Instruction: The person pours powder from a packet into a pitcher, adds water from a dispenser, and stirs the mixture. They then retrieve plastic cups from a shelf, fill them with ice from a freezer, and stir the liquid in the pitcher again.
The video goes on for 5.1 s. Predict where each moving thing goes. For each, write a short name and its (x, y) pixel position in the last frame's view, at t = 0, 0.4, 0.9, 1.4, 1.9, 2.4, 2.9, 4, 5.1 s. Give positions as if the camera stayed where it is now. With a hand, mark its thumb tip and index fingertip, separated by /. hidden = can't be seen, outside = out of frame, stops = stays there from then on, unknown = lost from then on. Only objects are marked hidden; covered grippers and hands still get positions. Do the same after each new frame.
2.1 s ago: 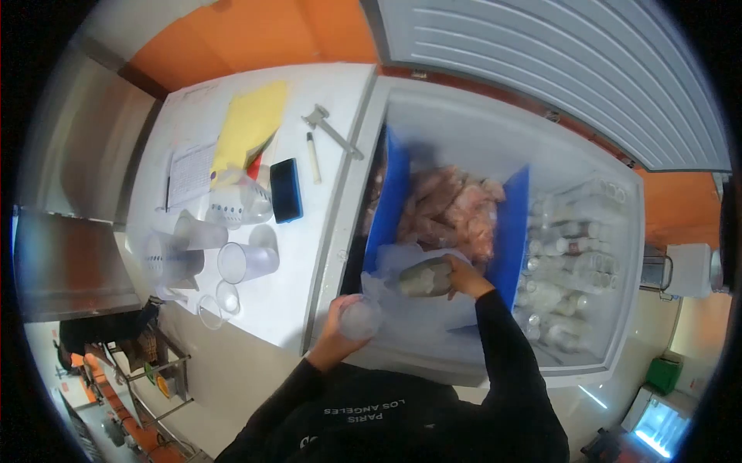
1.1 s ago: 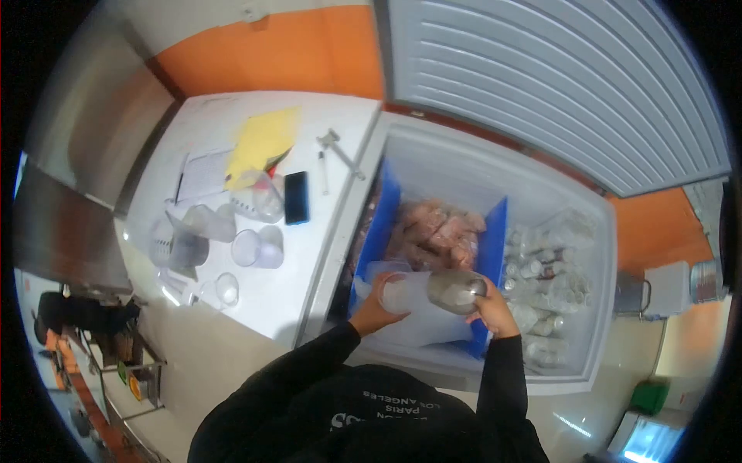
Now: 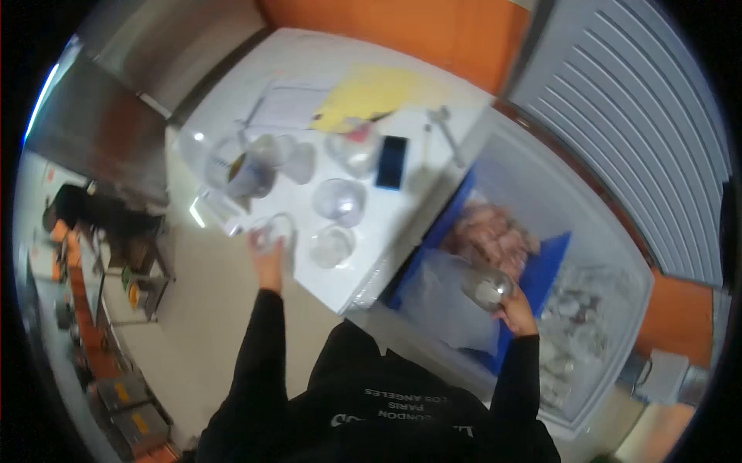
metal ice scoop: (487, 288) (483, 293) (487, 272) hidden hidden hidden hidden (504, 263) hidden
clear plastic cup: (272, 235) (412, 312) (423, 297) (409, 311) (408, 308) (397, 303) (395, 302) (459, 287) (409, 296)
left hand: (283, 244)/(252, 232) (411, 332)/(414, 290) (427, 315)/(426, 279) (409, 336)/(402, 296) (407, 334)/(403, 295) (399, 328)/(391, 290) (397, 328)/(390, 290) (461, 306)/(464, 271) (415, 318)/(404, 289)
right hand: (500, 298)/(500, 278) (506, 300)/(502, 276) (503, 280)/(502, 264) (444, 260)/(447, 256) (425, 272)/(429, 269) (419, 282)/(422, 280) (427, 289)/(427, 286) (524, 267)/(523, 252) (420, 271)/(423, 266)

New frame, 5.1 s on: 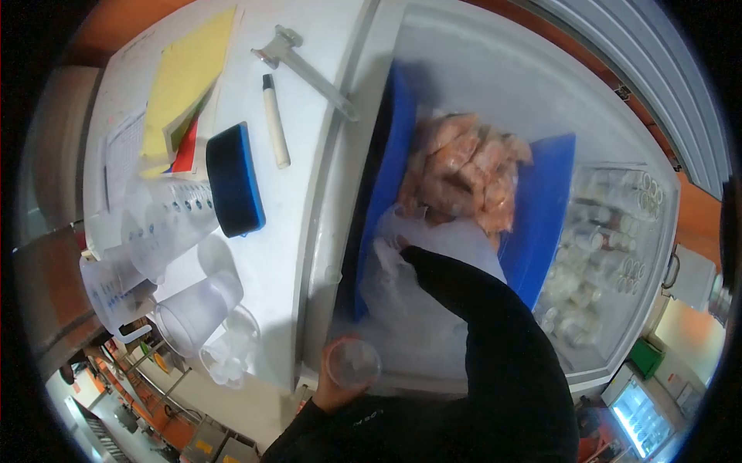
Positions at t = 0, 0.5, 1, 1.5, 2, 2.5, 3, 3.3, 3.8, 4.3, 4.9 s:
metal ice scoop: hidden hidden (402, 270) (491, 318) (537, 342) hidden hidden hidden hidden hidden hidden
clear plastic cup: (352, 363) (349, 362) (344, 364) (415, 331) (424, 350) (340, 370) (350, 374) (356, 368) (361, 355) (426, 350) outside
left hand: (375, 378)/(347, 342) (373, 375)/(342, 341) (368, 376)/(334, 341) (425, 346)/(407, 307) (443, 361)/(422, 324) (366, 374)/(329, 346) (375, 383)/(341, 349) (378, 378)/(347, 344) (381, 364)/(354, 327) (439, 367)/(422, 326) outside
right hand: (379, 257)/(383, 245) (393, 272)/(397, 262) (411, 270)/(397, 265) (536, 319)/(524, 290) (563, 356)/(570, 331) (395, 259)/(395, 244) (393, 279)/(393, 269) (394, 279)/(393, 270) (399, 276)/(397, 269) (469, 401)/(485, 368) (580, 261)/(605, 222)

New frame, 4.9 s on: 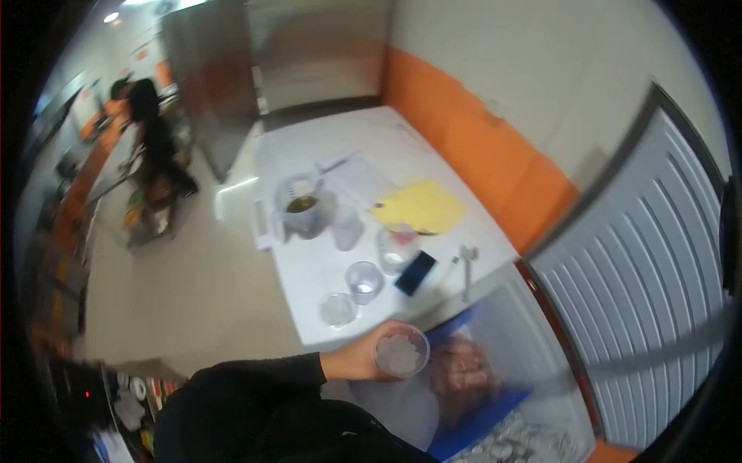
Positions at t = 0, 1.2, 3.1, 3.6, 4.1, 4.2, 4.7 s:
clear plastic cup: (400, 352) hidden (322, 273) (322, 273) (322, 273) (322, 273) hidden
white chest freezer lid: (643, 289) (476, 404) stops
pitcher of brown drink with spoon: (303, 206) (303, 206) (303, 206) (303, 206) (305, 203) (305, 204) (272, 258)
metal hammer-shaped tool: (468, 270) (468, 270) hidden (408, 227) stops
white marker with black cap: (446, 273) (446, 273) hidden (347, 192) hidden hidden hidden

